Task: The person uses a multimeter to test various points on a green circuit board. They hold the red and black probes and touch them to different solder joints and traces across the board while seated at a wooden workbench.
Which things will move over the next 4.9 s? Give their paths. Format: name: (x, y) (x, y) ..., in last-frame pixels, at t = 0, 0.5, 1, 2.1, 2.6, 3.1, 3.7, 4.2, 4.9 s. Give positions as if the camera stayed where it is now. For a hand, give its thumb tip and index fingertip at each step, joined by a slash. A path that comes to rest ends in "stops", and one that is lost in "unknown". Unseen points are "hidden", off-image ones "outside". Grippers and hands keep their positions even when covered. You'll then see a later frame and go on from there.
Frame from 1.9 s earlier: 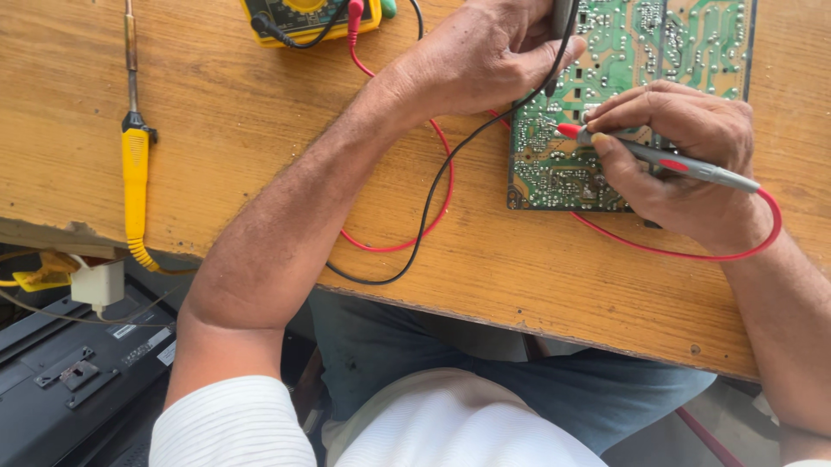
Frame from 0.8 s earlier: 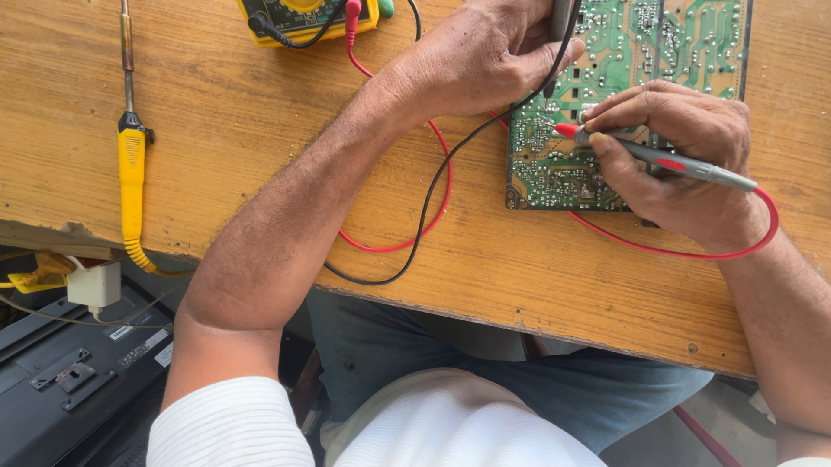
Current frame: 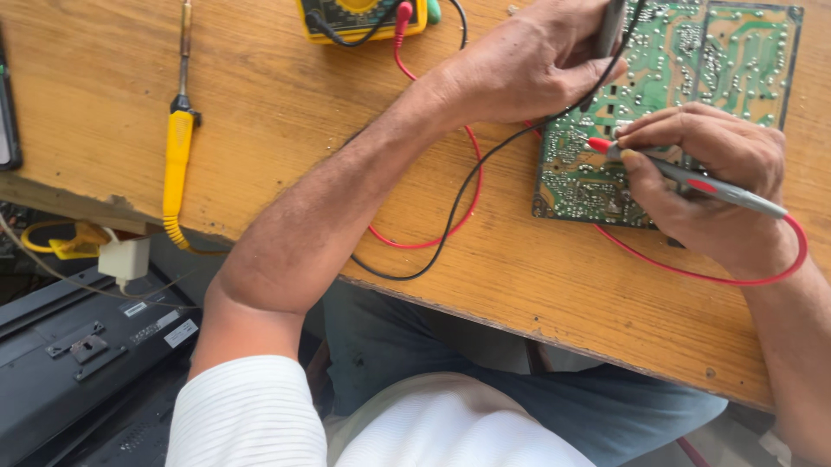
black-tipped multimeter probe: (610, 29) (616, 24) (618, 21) (602, 38) (600, 39) (598, 39) (603, 36) (614, 24) (599, 46)
left hand: (626, 66)/(628, 54) (634, 63)/(637, 49) (639, 59)/(645, 44) (616, 72)/(609, 60) (618, 66)/(604, 61) (615, 68)/(609, 63) (618, 70)/(611, 66) (632, 63)/(633, 46) (615, 69)/(596, 65)

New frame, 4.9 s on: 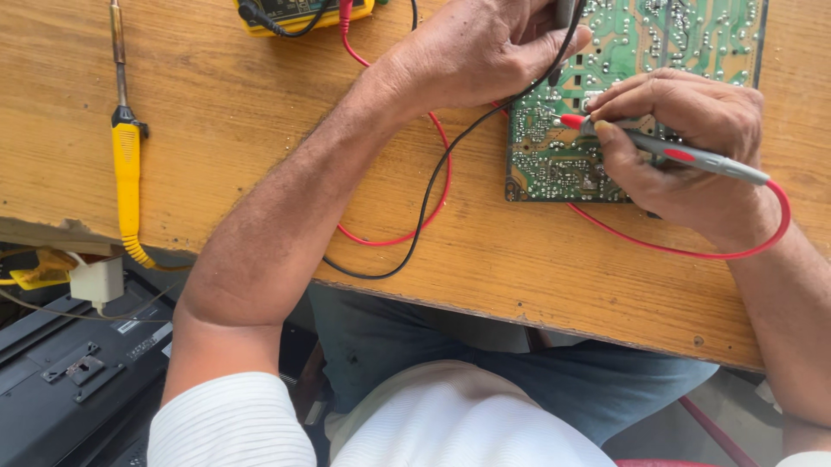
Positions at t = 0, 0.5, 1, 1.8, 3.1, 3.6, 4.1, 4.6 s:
black-tipped multimeter probe: (565, 13) (563, 12) (564, 11) outside (559, 14) (560, 10) (564, 7) outside
left hand: (583, 37)/(564, 34) (582, 40)/(562, 31) (585, 40)/(564, 29) (604, 25)/(599, 1) (582, 29)/(552, 43) (583, 30)/(559, 35) (583, 32)/(563, 33) (593, 28)/(575, 21)

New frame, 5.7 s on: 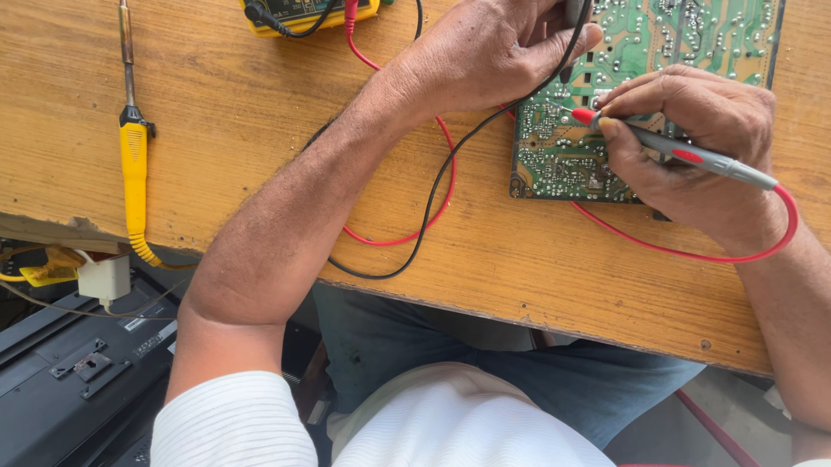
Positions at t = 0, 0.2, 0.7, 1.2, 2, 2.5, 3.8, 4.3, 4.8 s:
red-tipped multimeter probe: (675, 149) (674, 149) (675, 149) (679, 146) (690, 146) (724, 121) (767, 64) (764, 80) (747, 58)
black-tipped multimeter probe: (574, 13) (573, 13) (576, 10) outside (579, 6) (571, 14) hidden hidden hidden
green circuit board: (645, 73) (645, 73) (645, 73) (645, 73) (645, 73) (645, 73) (647, 73) (646, 80) (620, 113)
left hand: (591, 38)/(572, 33) (592, 38)/(574, 33) (592, 35)/(581, 26) (609, 26)/(597, 22) (594, 32)/(577, 29) (591, 33)/(567, 38) unknown
right hand: (600, 121)/(613, 119) (603, 123)/(614, 120) (606, 123)/(618, 117) (609, 119)/(615, 108) (620, 112)/(626, 108) (672, 86)/(667, 85) (760, 53)/(758, 40) (743, 33)/(757, 44) (727, 51)/(731, 50)

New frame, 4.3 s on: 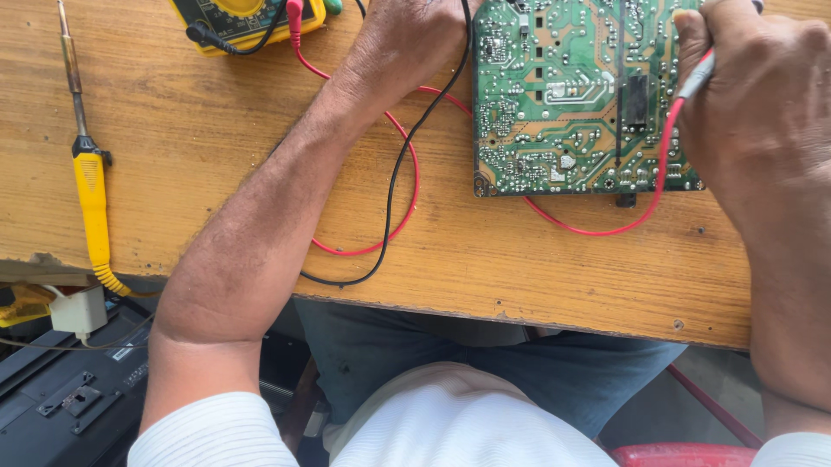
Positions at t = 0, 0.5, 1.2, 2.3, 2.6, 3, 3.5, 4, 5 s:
red-tipped multimeter probe: (708, 62) (693, 41) (608, 146) (691, 36) (686, 8) (679, 40) (677, 52) (674, 50) (680, 44)
green circuit board: (593, 71) (576, 105) (593, 85) outside stops
right hand: (683, 19)/(697, 28) (673, 36)/(677, 35) (547, 209)/(589, 94) (644, 3)/outside outside (633, 3)/outside (627, 19)/(622, 17) (626, 21)/(619, 17) (639, 40)/(633, 30)

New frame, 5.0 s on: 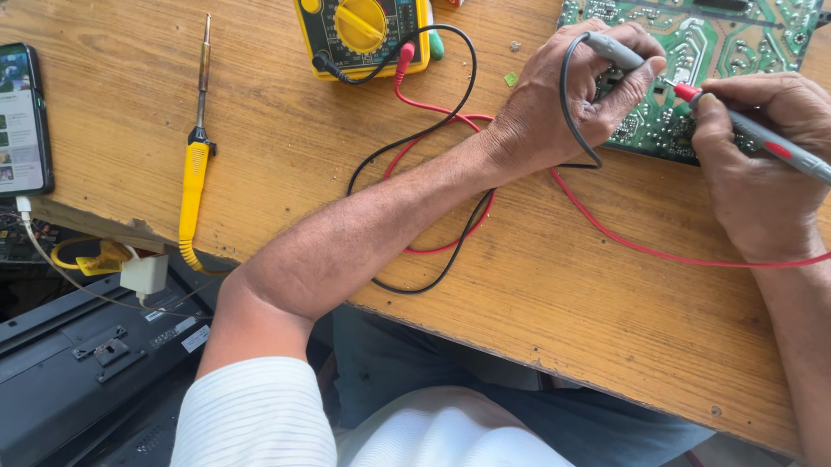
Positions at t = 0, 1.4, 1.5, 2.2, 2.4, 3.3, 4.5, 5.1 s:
red-tipped multimeter probe: (760, 136) (762, 138) (759, 139) (754, 139) (755, 138) (761, 137) (746, 147) (750, 147)
right hand: (717, 125)/(713, 115) (721, 112)/(711, 100) (718, 111)/(708, 99) (714, 112)/(703, 99) (713, 112)/(702, 100) (716, 121)/(710, 106) (707, 116)/(695, 106) (709, 116)/(696, 106)

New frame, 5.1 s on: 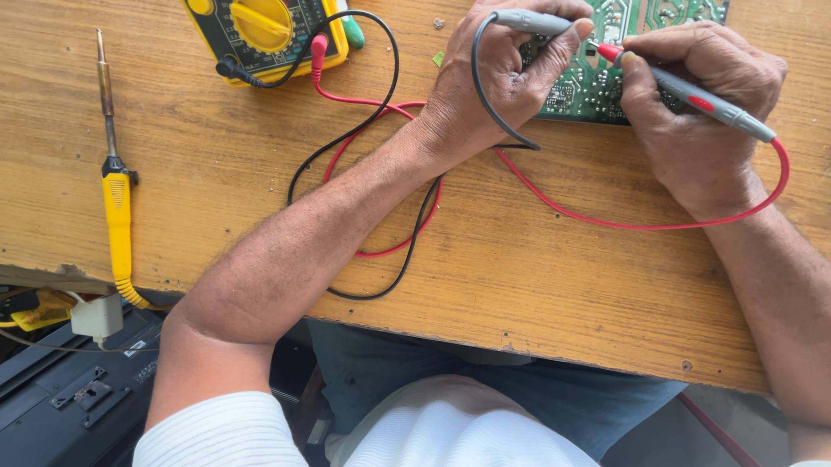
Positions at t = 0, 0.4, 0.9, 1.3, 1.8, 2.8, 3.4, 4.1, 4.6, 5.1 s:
red-tipped multimeter probe: (688, 95) (693, 89) (690, 91) (690, 89) (692, 94) (700, 91) (697, 94) (654, 111) stops
black-tipped multimeter probe: (540, 23) (547, 20) (544, 20) (544, 17) (539, 20) (548, 17) (534, 6) stops
left hand: (587, 32)/(581, 23) (590, 28)/(580, 14) (591, 29)/(583, 19) (590, 25)/(585, 15) (587, 30)/(581, 21) (592, 27)/(581, 15) (576, 15)/(570, 21) (563, 10)/(549, 15) (563, 13)/(551, 22) (566, 13)/(550, 30)
right hand: (645, 68)/(631, 59) (654, 74)/(641, 63) (655, 75)/(643, 64) (654, 74)/(638, 60) (653, 65)/(635, 55) (655, 67)/(646, 64) (659, 63)/(644, 52) (615, 80)/(620, 62) (616, 81)/(615, 64) (616, 84)/(612, 65)

